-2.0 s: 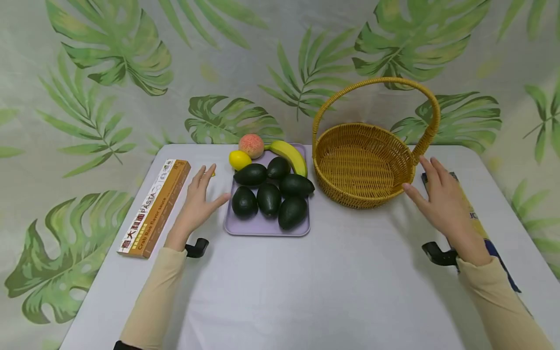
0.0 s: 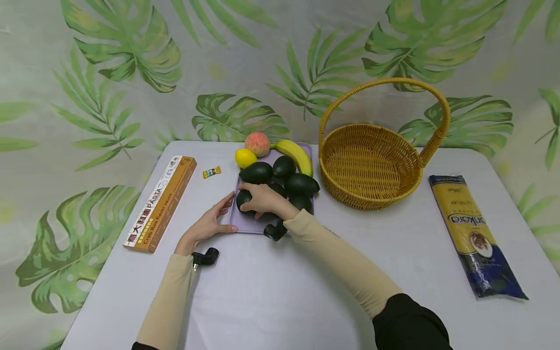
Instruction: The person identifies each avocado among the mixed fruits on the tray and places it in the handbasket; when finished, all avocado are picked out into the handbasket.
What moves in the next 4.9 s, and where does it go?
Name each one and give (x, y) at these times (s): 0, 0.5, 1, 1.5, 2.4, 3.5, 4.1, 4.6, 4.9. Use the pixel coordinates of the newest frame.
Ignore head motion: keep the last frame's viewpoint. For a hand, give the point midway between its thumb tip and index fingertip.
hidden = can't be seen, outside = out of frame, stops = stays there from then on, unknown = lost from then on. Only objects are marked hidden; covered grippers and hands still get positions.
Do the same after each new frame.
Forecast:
dark green avocado: (246, 201) (252, 195) (280, 185) (324, 167) (354, 147) (343, 153) stops
right hand: (244, 196) (251, 190) (286, 179) (331, 166) (357, 144) (345, 147) (360, 139) (327, 182) (311, 199)

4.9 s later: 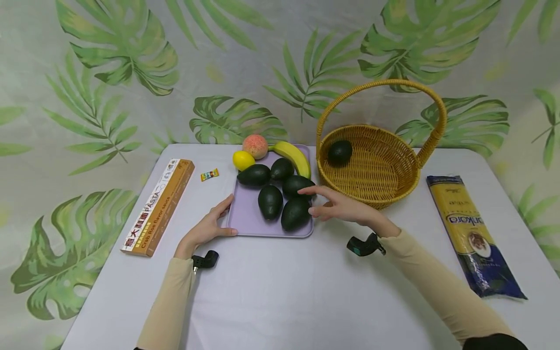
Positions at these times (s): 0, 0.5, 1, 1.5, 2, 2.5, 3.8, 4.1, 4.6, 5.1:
dark green avocado: (296, 213) (291, 216) (298, 215) (335, 185) (369, 160) (369, 147) (363, 152) stops
right hand: (309, 201) (288, 211) (295, 210) (339, 179) (371, 154) (368, 140) (366, 140) (345, 159) (295, 195) (268, 201)

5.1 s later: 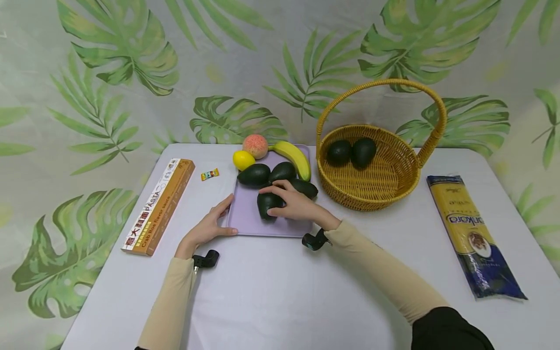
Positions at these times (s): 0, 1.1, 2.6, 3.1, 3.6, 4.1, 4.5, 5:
dark green avocado: (270, 204) (305, 192) (389, 156) (385, 164) stops
right hand: (268, 201) (310, 187) (386, 152) (382, 160) (380, 160) (353, 165) (319, 173) (298, 193)

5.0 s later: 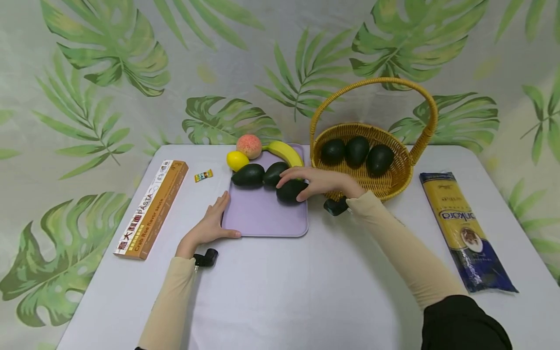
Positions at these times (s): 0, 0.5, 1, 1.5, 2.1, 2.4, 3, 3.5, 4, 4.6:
dark green avocado: (292, 192) (291, 193) (295, 193) (324, 169) (360, 153) (353, 159) (338, 165) (330, 171) stops
right hand: (292, 193) (291, 198) (293, 192) (329, 160) (366, 144) (356, 150) (337, 158) (338, 162) (349, 163) (317, 185)

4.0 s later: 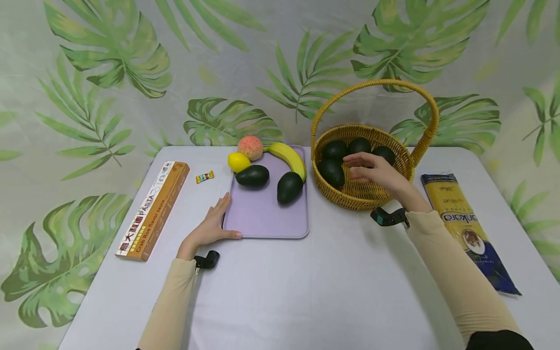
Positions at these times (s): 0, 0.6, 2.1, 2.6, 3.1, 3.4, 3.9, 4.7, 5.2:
dark green avocado: (290, 188) (290, 188) (288, 189) (320, 179) (368, 168) (369, 171) (360, 173) (355, 176) (355, 176)
right hand: (350, 164) (318, 186) (284, 183) (320, 173) (368, 161) (369, 163) (358, 168) (360, 164) (307, 174)

